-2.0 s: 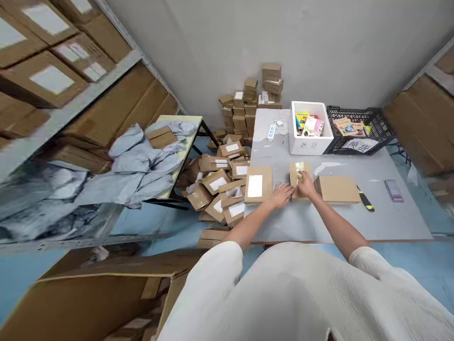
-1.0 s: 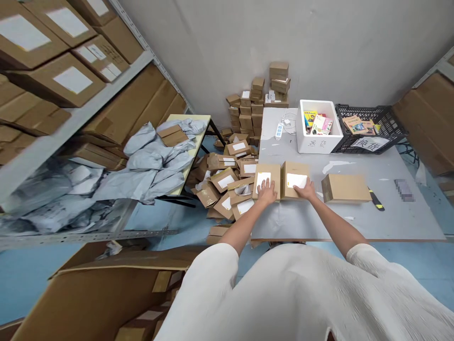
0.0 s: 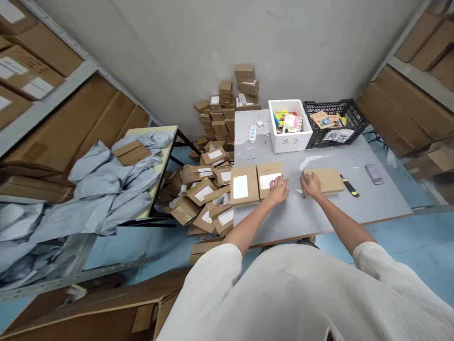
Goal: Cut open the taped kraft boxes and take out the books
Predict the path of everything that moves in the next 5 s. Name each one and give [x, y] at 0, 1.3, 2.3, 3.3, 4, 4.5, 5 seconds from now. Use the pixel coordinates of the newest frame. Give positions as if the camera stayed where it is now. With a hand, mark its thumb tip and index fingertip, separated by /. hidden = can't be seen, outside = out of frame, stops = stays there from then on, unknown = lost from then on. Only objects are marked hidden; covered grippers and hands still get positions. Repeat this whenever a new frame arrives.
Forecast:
left hand: [287, 190]/[288, 180] [305, 178]/[301, 169] [311, 177]/[305, 175] [313, 177]/[304, 172] [311, 186]/[301, 177] [312, 176]/[300, 171] [313, 181]/[305, 175]
right hand: [303, 182]/[305, 175] [330, 177]/[334, 168] [337, 171]/[336, 171] [339, 174]/[339, 165] [336, 181]/[335, 170] [336, 175]/[337, 166] [340, 174]/[340, 172]

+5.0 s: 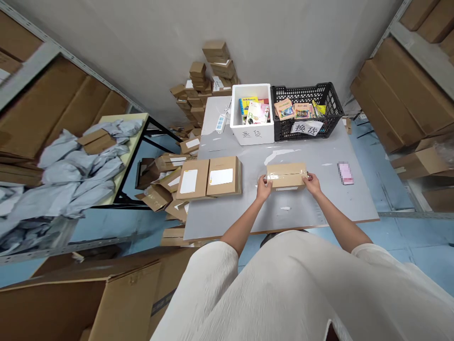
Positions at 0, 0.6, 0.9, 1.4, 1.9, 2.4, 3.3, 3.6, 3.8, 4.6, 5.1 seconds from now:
long taped kraft box with white labels: [287, 175] [286, 175] [271, 174] [270, 171] [292, 170] [280, 169] [283, 175] stops
black and yellow utility knife: hidden hidden [313, 188] [313, 188] [313, 188] [313, 188] [313, 188] [313, 188] [313, 188] [313, 182] [323, 174]
left hand: [271, 181]/[265, 174] [290, 182]/[293, 175] [287, 174]/[283, 165] [258, 173]/[256, 164] [280, 173]/[280, 162] [292, 173]/[284, 164] [265, 180]/[267, 177] [268, 185]/[268, 180] [270, 185]/[272, 177] [275, 185]/[277, 178] [275, 185]/[277, 178]
right hand: [302, 176]/[306, 172] [304, 174]/[302, 173] [293, 167]/[289, 167] [278, 173]/[284, 163] [301, 173]/[306, 162] [303, 169]/[303, 166] [298, 179]/[300, 173] [304, 179]/[305, 173] [313, 179]/[314, 175] [308, 190]/[313, 182] [322, 178]/[320, 180]

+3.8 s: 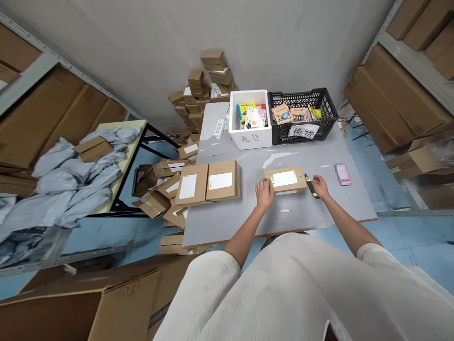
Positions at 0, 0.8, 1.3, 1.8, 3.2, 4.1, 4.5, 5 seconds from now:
black and yellow utility knife: [311, 186] [312, 183] [321, 175] [284, 176] [287, 176] [325, 175] [322, 175] [315, 178]
left hand: [270, 188]/[271, 180] [274, 188]/[276, 180] [274, 188]/[276, 181] [276, 191]/[279, 183] [277, 193]/[278, 183] [291, 188]/[291, 179] [292, 188]/[293, 178] [287, 190]/[290, 180]
right hand: [311, 181]/[312, 176] [307, 191]/[311, 183] [320, 180]/[319, 181] [291, 178]/[287, 175] [293, 176]/[292, 176] [326, 177]/[324, 178] [322, 178]/[319, 179] [312, 180]/[314, 184]

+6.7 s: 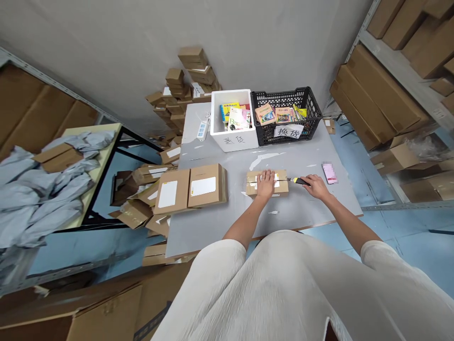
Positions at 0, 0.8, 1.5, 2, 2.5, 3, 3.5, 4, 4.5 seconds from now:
black and yellow utility knife: [301, 181] [276, 173] [289, 171] [291, 175] [292, 179] [291, 178] [293, 184] [292, 184] [294, 188]
left hand: [274, 180]/[275, 172] [269, 193]/[266, 182] [283, 184]/[271, 172] [273, 190]/[276, 174] [272, 193]/[278, 182] stops
right hand: [304, 184]/[300, 178] [278, 177]/[276, 173] [289, 175]/[290, 174] [286, 174]/[289, 176] [293, 181]/[294, 182] [292, 179]/[293, 180] [293, 186]/[298, 189] stops

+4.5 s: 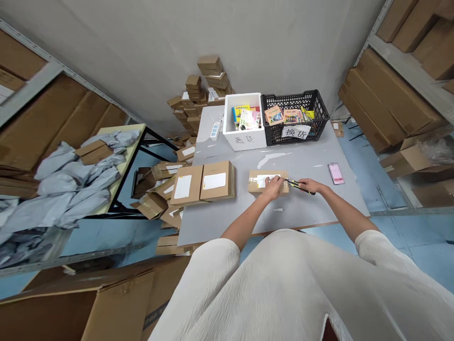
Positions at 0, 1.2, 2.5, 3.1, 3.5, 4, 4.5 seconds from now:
long taped kraft box with white labels: [268, 182] [269, 180] [271, 180] [276, 185] [278, 180] stops
black and yellow utility knife: [299, 186] [300, 183] [298, 179] [296, 174] [297, 173] [296, 177] [301, 166]
left hand: [277, 193]/[285, 182] [277, 180]/[279, 166] [269, 192]/[261, 175] [268, 186]/[262, 179] [266, 183]/[259, 171] [269, 192]/[259, 176] [262, 182]/[257, 173]
right hand: [297, 186]/[301, 189] [301, 186]/[297, 181] [298, 184]/[298, 179] [294, 177]/[295, 174] [296, 177]/[297, 176] [295, 180]/[297, 180] [299, 170]/[300, 169]

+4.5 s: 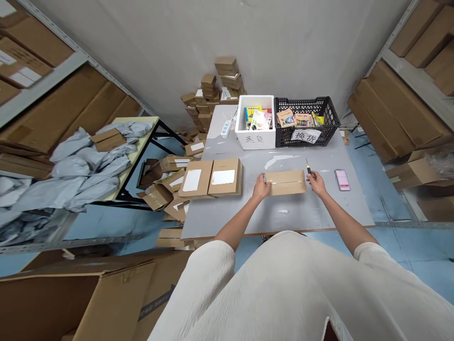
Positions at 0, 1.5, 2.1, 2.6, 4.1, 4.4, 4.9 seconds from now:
black and yellow utility knife: [309, 170] [279, 175] [280, 176] [309, 173] [308, 179] [312, 184] [314, 182]
left hand: [269, 182]/[265, 173] [271, 183]/[269, 175] [270, 184]/[271, 172] [268, 184]/[272, 174] [287, 193]/[291, 182] [288, 194]/[291, 182] [290, 180]/[291, 173]
right hand: [308, 173]/[308, 172] [280, 179]/[279, 177] [282, 178]/[281, 179] [307, 175]/[307, 176] [311, 180]/[310, 182] [313, 186]/[317, 191] [317, 183]/[317, 186]

